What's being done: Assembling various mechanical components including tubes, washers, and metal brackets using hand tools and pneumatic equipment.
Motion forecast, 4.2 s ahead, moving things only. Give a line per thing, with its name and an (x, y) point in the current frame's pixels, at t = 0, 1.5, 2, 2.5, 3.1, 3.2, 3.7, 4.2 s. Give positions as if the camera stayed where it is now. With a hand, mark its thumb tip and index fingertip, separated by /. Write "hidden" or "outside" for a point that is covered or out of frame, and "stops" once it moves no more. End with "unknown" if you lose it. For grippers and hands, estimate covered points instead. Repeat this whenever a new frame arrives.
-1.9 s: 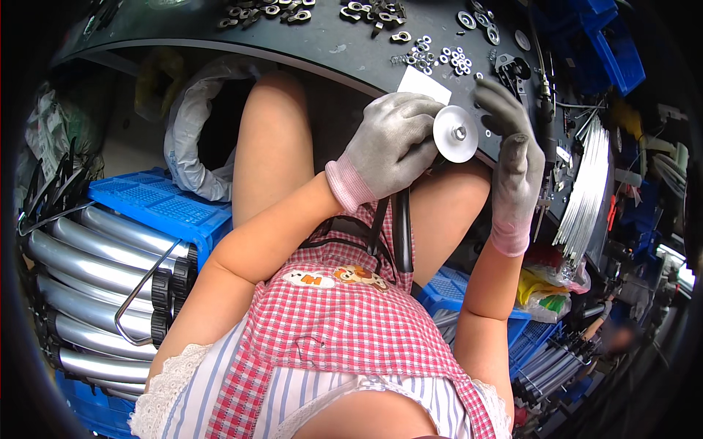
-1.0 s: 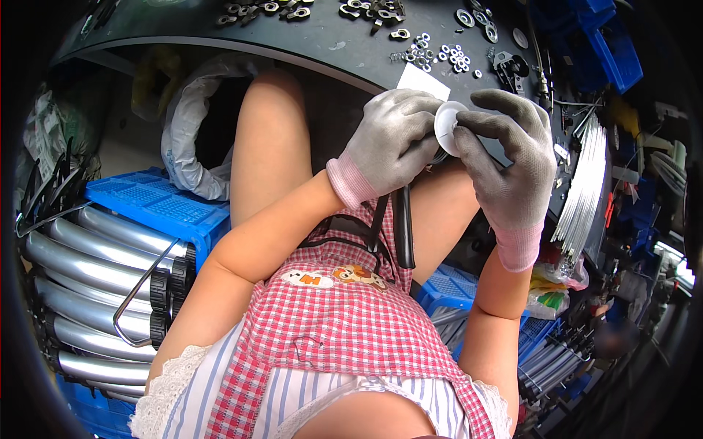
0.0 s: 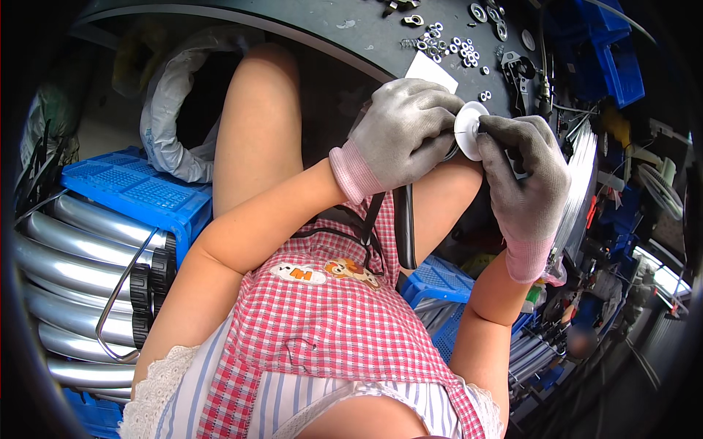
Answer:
white plastic plunger disc: (471, 130) (475, 132) (477, 131) (465, 125) (455, 122) stops
left hand: (450, 138)/(452, 127) (476, 178)/(485, 105) (473, 163)/(475, 101) (446, 143)/(452, 123) (441, 138)/(444, 114) (440, 134)/(445, 112) (439, 135)/(450, 114) (442, 132)/(450, 114)
right hand: (485, 141)/(490, 128) (483, 141)/(491, 141) (490, 131)/(499, 139) (530, 137)/(486, 105) (537, 160)/(501, 109) (532, 155)/(491, 110) (541, 148)/(498, 107) (496, 138)/(501, 100)

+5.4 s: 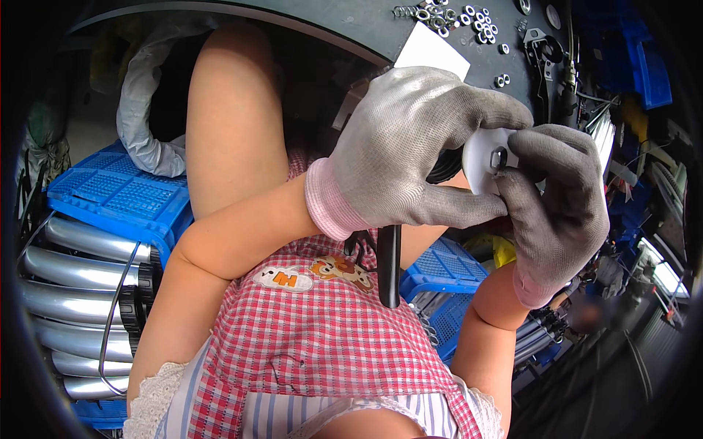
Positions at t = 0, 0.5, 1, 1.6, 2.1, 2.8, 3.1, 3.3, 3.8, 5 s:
black caulking gun frame with rod: (390, 233) (389, 232) (386, 211) (383, 206) (387, 221) (399, 220) (411, 206) (411, 206) (411, 206) (391, 218)
white plastic plunger disc: (488, 161) (486, 155) (477, 127) (456, 121) (456, 145) (505, 153) (538, 132) (560, 118) (464, 118) (461, 134)
small steel hex nut: (499, 159) (495, 156) (490, 136) (480, 144) (472, 150) (509, 154) hidden hidden hidden hidden
left hand: (478, 197)/(515, 119) (474, 190)/(518, 115) (462, 155)/(480, 76) (454, 144)/(466, 106) (455, 192)/(484, 98) (490, 217)/(540, 108) (548, 147)/(556, 139) (529, 155)/(605, 96) (452, 131)/(464, 108) (474, 188)/(471, 91)
right hand: (497, 173)/(516, 143) (496, 170)/(512, 140) (507, 142)/(522, 113) (479, 144)/(499, 129) (474, 162)/(488, 136) (573, 154)/(560, 112) (543, 151)/(540, 99) (545, 125)/(546, 91) (457, 26)/(460, 11) (478, 172)/(489, 158)

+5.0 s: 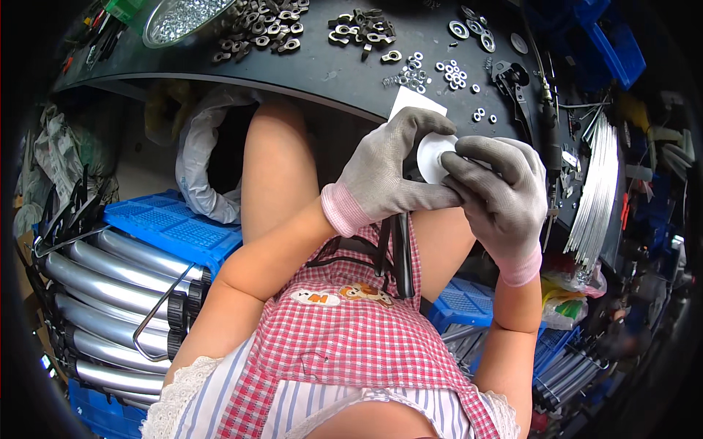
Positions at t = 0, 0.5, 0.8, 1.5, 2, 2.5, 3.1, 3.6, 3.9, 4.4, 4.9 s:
black caulking gun frame with rod: (400, 230) (399, 233) (399, 233) (400, 233) (399, 234) (396, 238) (397, 233) (396, 225) (386, 261) (532, 357) (573, 329)
white plastic plunger disc: (438, 158) (442, 161) (442, 162) (446, 158) (447, 158) (445, 160) (451, 160) (436, 150) (441, 173) (574, 387) (605, 336)
small steel hex nut: (445, 159) (446, 159) (447, 159) (448, 159) (449, 160) (451, 161) (452, 162) (437, 152) (442, 175) hidden hidden
left hand: (456, 196)/(440, 127) (459, 207)/(448, 129) (462, 204)/(450, 132) (435, 171)/(435, 152) (441, 173)/(437, 151) (448, 191)/(450, 129) (438, 178)/(447, 133) (422, 164)/(435, 137) (434, 188)/(451, 162) (438, 311)/(448, 267) (475, 305)/(497, 277)
right hand: (458, 183)/(454, 165) (457, 171)/(456, 149) (455, 172)/(452, 152) (478, 144)/(462, 127) (477, 158)/(471, 131) (453, 170)/(453, 150) (491, 158)/(475, 142) (459, 191)/(461, 151) (369, 241)/(365, 202) (506, 388)/(496, 370) (541, 338)/(547, 339)

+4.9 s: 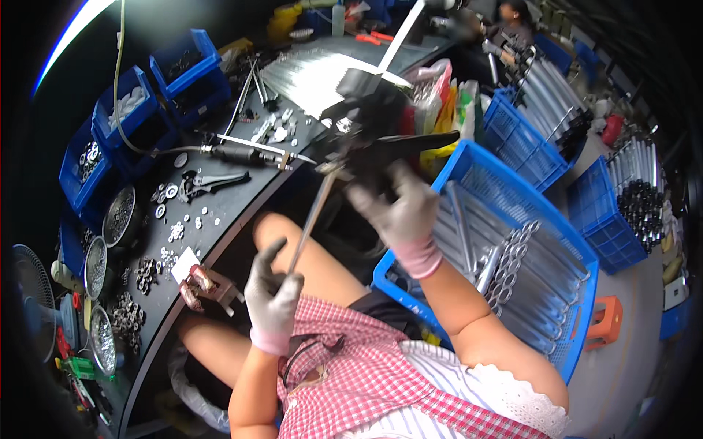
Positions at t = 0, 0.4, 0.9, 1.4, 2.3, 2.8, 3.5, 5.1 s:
black caulking gun frame with rod: (362, 137) (260, 269) (242, 291) (259, 294) (284, 287) (302, 307) (307, 324) (241, 358)
white plastic plunger disc: (390, 76) (337, 63) (287, 57) (312, 59) hidden hidden hidden hidden
aluminium barrel tube: hidden (459, 205) (439, 273) (419, 37) (352, 169) (392, 210) (382, 224) (304, 233)
left hand: (294, 270)/(282, 242) (243, 273)/(248, 273) (213, 294)/(231, 300) (238, 303)/(248, 301) (260, 273)/(280, 284) (278, 292)/(293, 303) (337, 291)/(286, 224) (240, 342)/(209, 316)
right hand: (345, 192)/(373, 173) (438, 247)/(451, 230) (447, 280)/(444, 262) (452, 18)/(427, 20) (363, 240)/(306, 174) (366, 284)/(329, 226) (358, 295)/(318, 224) (378, 147)/(360, 127)

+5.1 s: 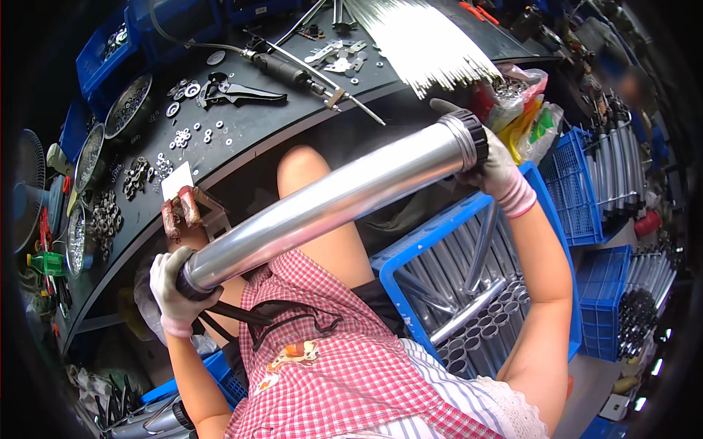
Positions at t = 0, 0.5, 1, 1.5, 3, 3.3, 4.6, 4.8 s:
black caulking gun frame with rod: (209, 307) (205, 302) (198, 310) (209, 299) hidden hidden outside outside
aluminium barrel tube: (330, 203) (348, 230) (377, 268) (380, 260) outside hidden outside outside
black ribbed end cap: (469, 140) (509, 197) (546, 258) (556, 259) hidden (167, 437) outside hidden
left hand: (213, 287)/(187, 252) (210, 283)/(192, 240) (209, 300)/(207, 249) (217, 285)/(212, 229) unknown
right hand: (457, 140)/(445, 105) (519, 231)/(492, 144) (535, 296)/(533, 224) (518, 277)/(534, 177) unknown

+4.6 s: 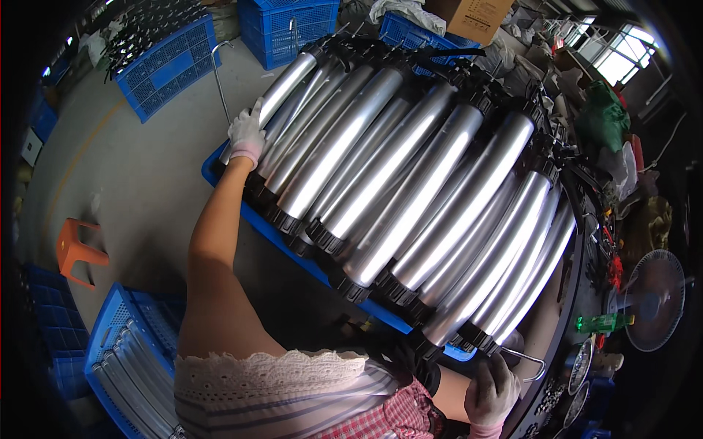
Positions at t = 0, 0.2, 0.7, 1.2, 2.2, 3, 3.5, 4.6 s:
black caulking gun handle: hidden hidden hidden hidden hidden (520, 432) (520, 400) (521, 408)
left hand: (261, 133)/(258, 98) (266, 122)/(264, 91) (483, 400)/(492, 398) (435, 305)/(439, 294) (491, 337)/(498, 332) (504, 430)/(523, 422) (529, 395)/(534, 392) (528, 408)/(529, 407)
right hand: (479, 380)/(483, 362) (472, 402)/(474, 390) (458, 422)/(466, 419) (443, 422)/(456, 414) (460, 412)/(465, 409) outside outside outside

